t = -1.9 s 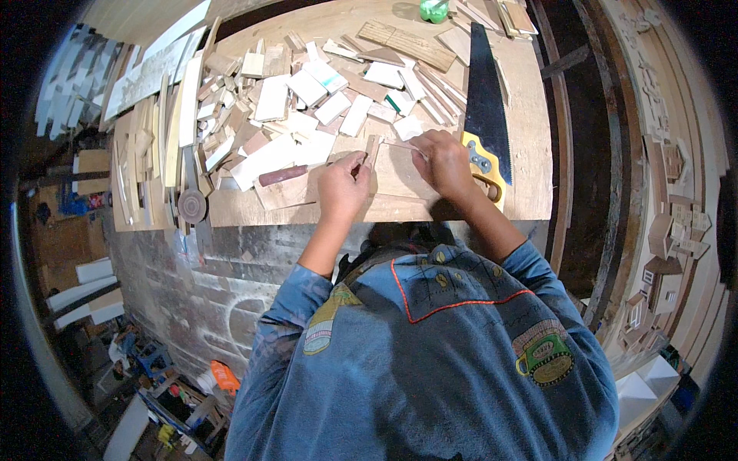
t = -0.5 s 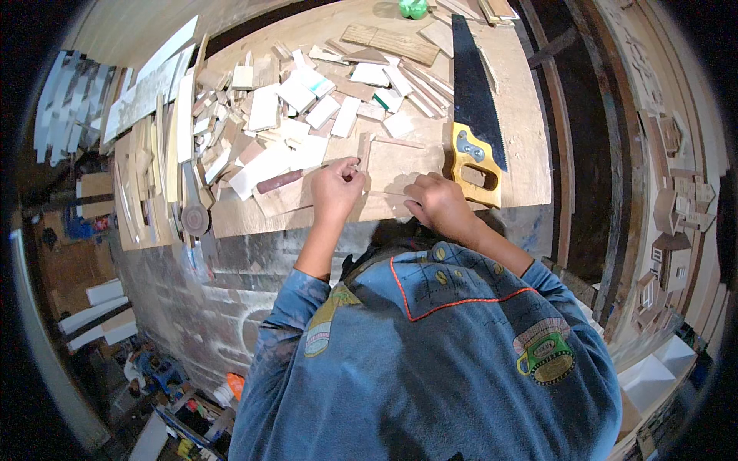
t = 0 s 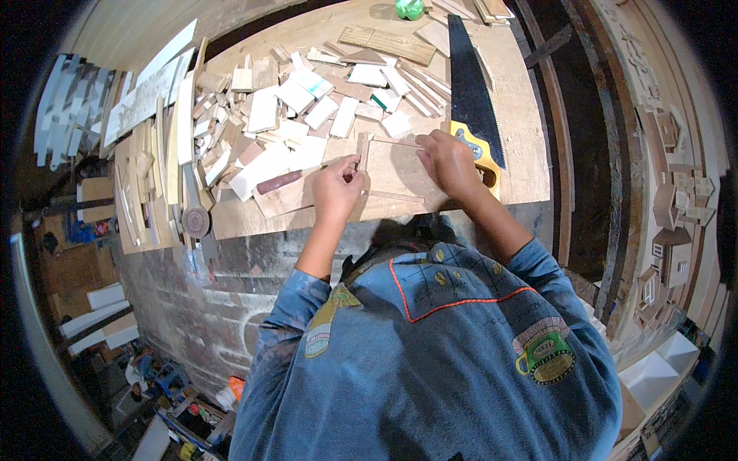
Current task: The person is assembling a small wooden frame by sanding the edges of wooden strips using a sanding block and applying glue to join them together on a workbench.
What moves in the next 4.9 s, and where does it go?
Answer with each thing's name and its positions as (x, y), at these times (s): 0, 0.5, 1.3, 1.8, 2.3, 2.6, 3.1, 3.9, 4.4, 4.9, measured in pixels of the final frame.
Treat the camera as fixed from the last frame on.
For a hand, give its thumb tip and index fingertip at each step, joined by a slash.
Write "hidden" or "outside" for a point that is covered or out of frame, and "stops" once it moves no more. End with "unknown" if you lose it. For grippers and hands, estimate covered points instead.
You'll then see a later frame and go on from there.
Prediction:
flat wooden strip: hidden hidden hidden hidden hidden hidden (428, 77) (409, 148) (418, 167) (419, 169)
left hand: (360, 175)/(357, 160) (359, 176)/(357, 162) (359, 175)/(356, 161) (360, 174)/(356, 161) (360, 177)/(356, 164) (358, 175)/(354, 164) (346, 181)/(345, 169) (345, 188)/(344, 176) (356, 194)/(358, 183) (368, 204)/(371, 194)
right hand: (422, 153)/(422, 144) (420, 146)/(420, 140) (409, 208)/(414, 196) (450, 170)/(450, 159) (456, 104)/(459, 107) (440, 85)/(445, 85) (442, 82)/(445, 81) (415, 158)/(420, 157) (420, 180)/(432, 180) (418, 181)/(430, 181)

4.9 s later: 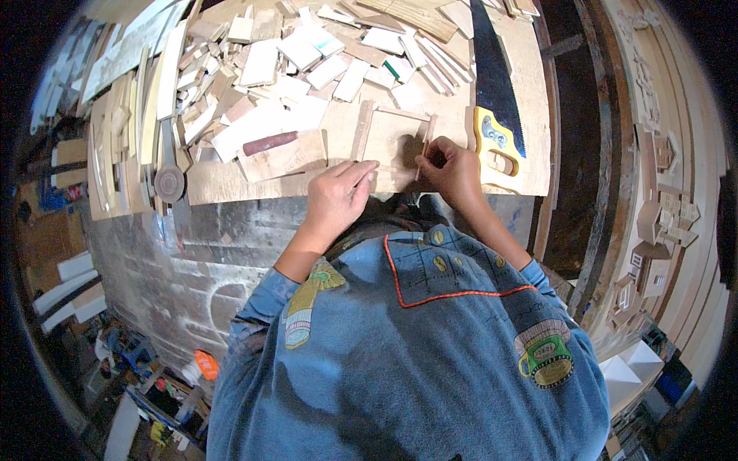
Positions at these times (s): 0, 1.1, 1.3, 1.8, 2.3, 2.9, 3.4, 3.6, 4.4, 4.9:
glue applicator stick: outside outside outside outside outside outside outside outside outside (505, 18)
left hand: (368, 176)/(372, 166) (355, 172)/(358, 163) (374, 179)/(376, 169) (401, 183)/(406, 170) (400, 180)/(405, 170) (363, 169)/(367, 159) (363, 176)/(368, 165) (355, 169)/(359, 160) (424, 144)/(408, 139) (430, 134)/(418, 137)
right hand: (421, 158)/(433, 160) (423, 156)/(433, 149) (421, 154)/(433, 146) (420, 152)/(433, 143) (421, 149)/(434, 145) (427, 149)/(435, 146) (434, 137)/(445, 134) (481, 69)/(481, 69) outside (534, 38)/(523, 33)

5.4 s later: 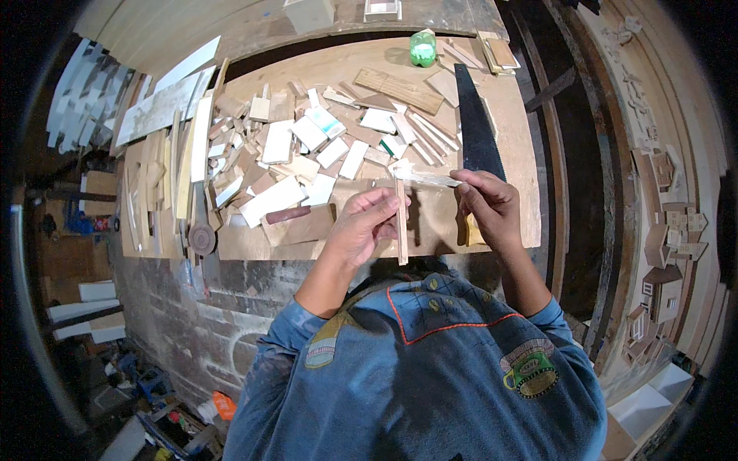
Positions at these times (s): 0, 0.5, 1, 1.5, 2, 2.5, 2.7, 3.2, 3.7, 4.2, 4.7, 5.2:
glue applicator stick: (429, 179) (416, 191) (412, 251) (434, 245) (433, 251) (439, 217) (479, 97) (430, 33) (431, 43) stops
flat wooden strip: (401, 221) (384, 230) (373, 209) (384, 213) (390, 202) (393, 199) (396, 209) (372, 202) (372, 189) (396, 215) (399, 229) (346, 241)
left hand: (393, 198)/(403, 199) (373, 208)/(387, 213) (354, 192)/(369, 193) (367, 193)/(378, 194) (378, 181)/(380, 184) (389, 189)/(392, 191) (392, 197)/(396, 195) (366, 198)/(373, 196) (363, 200)/(368, 191) (382, 223)/(387, 214) (384, 239)/(387, 232) (340, 254)/(346, 253)
right hand: (462, 188)/(453, 175) (459, 212)/(449, 203) (455, 249)/(444, 238) (474, 239)/(465, 236) (469, 260)/(462, 248) (483, 227)/(472, 213) (509, 109)/(504, 99) (443, 28)/(439, 22) (395, 139)/(387, 141) (416, 202)/(412, 200) (412, 218)/(412, 222) (379, 208)/(371, 203)

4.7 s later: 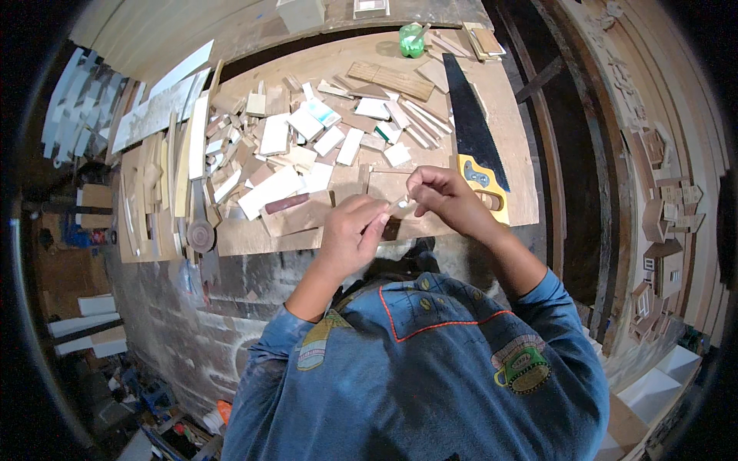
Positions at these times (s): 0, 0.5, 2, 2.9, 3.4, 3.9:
sanding block with maroon sandpaper: (295, 216) (295, 216) (271, 280) (285, 227) (291, 224) (291, 224)
flat wooden strip: (398, 206) (348, 219) (245, 267) (258, 266) (292, 242) (385, 233)
left hand: (383, 215)/(386, 209) (340, 231)/(346, 232) (231, 292)/(246, 282) (229, 275)/(239, 258) (259, 258)/(271, 243) (356, 247)/(371, 234)
right hand: (410, 193)/(410, 197) (377, 186)/(369, 182) (321, 307)/(267, 254) (307, 239)/(271, 213) (305, 234)/(306, 227) (386, 253)/(386, 249)

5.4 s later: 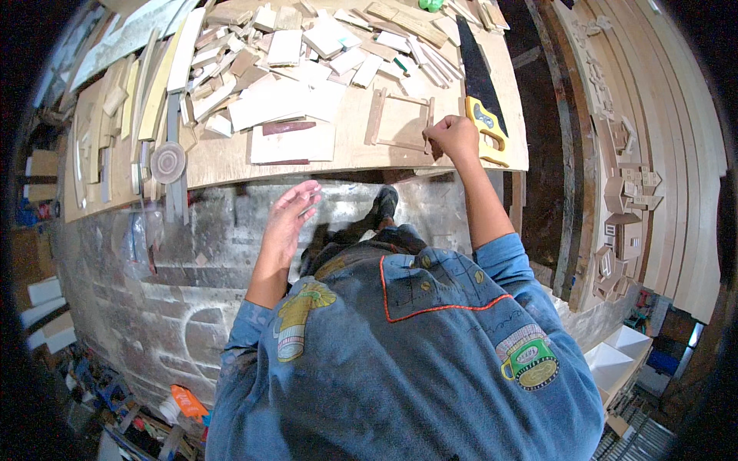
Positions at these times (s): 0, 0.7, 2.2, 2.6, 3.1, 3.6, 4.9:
flat wooden strip: hidden hidden (440, 61) (430, 60) (434, 62) (401, 98) (397, 97)
left hand: (305, 192)/(314, 184) (307, 195)/(315, 186) (325, 180)/(329, 173) (357, 145)/(355, 139) (364, 131)/(362, 123) (347, 138)/(346, 130) (408, 108)/(408, 101)
right hand: (429, 133)/(437, 135) (426, 134)/(438, 139) (454, 71)/(454, 69) (442, 67)/(445, 66) (448, 81)/(445, 73) (427, 107)/(421, 100) (425, 120)/(413, 115)

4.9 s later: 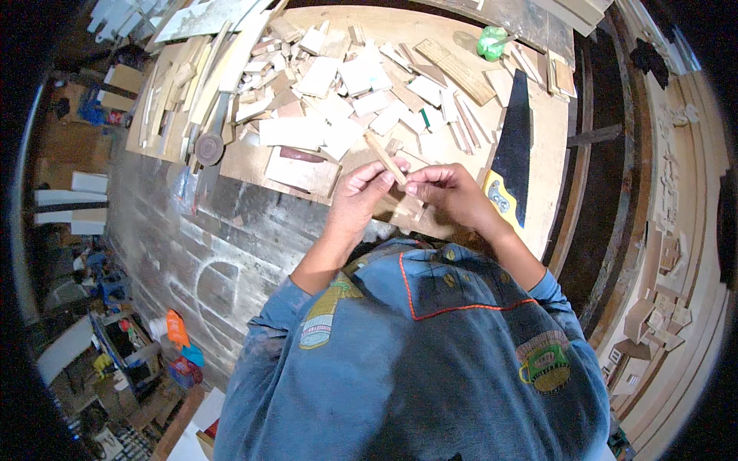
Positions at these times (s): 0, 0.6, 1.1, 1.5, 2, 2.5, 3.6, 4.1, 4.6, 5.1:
sanding block with maroon sandpaper: (302, 171) (302, 171) (302, 171) (290, 169) (290, 221) (304, 227) (301, 208) (304, 189) (306, 198) (319, 184)
flat wooden strip: (386, 159) (428, 171) (300, 183) (261, 217) (300, 248) (320, 249) (317, 237) (311, 221) (307, 222) (311, 213)
left hand: (393, 174)/(402, 165) (423, 174)/(430, 168) (285, 182)/(313, 191) (257, 231)/(268, 213) (295, 253)/(314, 248) (312, 226)/(324, 228) (317, 210)/(314, 226) (304, 211)/(314, 226) (304, 224)/(307, 234) (308, 221)/(312, 230)
right hand: (407, 191)/(400, 181) (440, 171)/(442, 166) (431, 136)/(431, 130) (316, 189)/(307, 150) (317, 247)/(302, 203) (315, 262)/(312, 223) (312, 240)/(311, 207) (314, 220)/(315, 185) (316, 230)/(310, 200) (330, 216)/(327, 182)

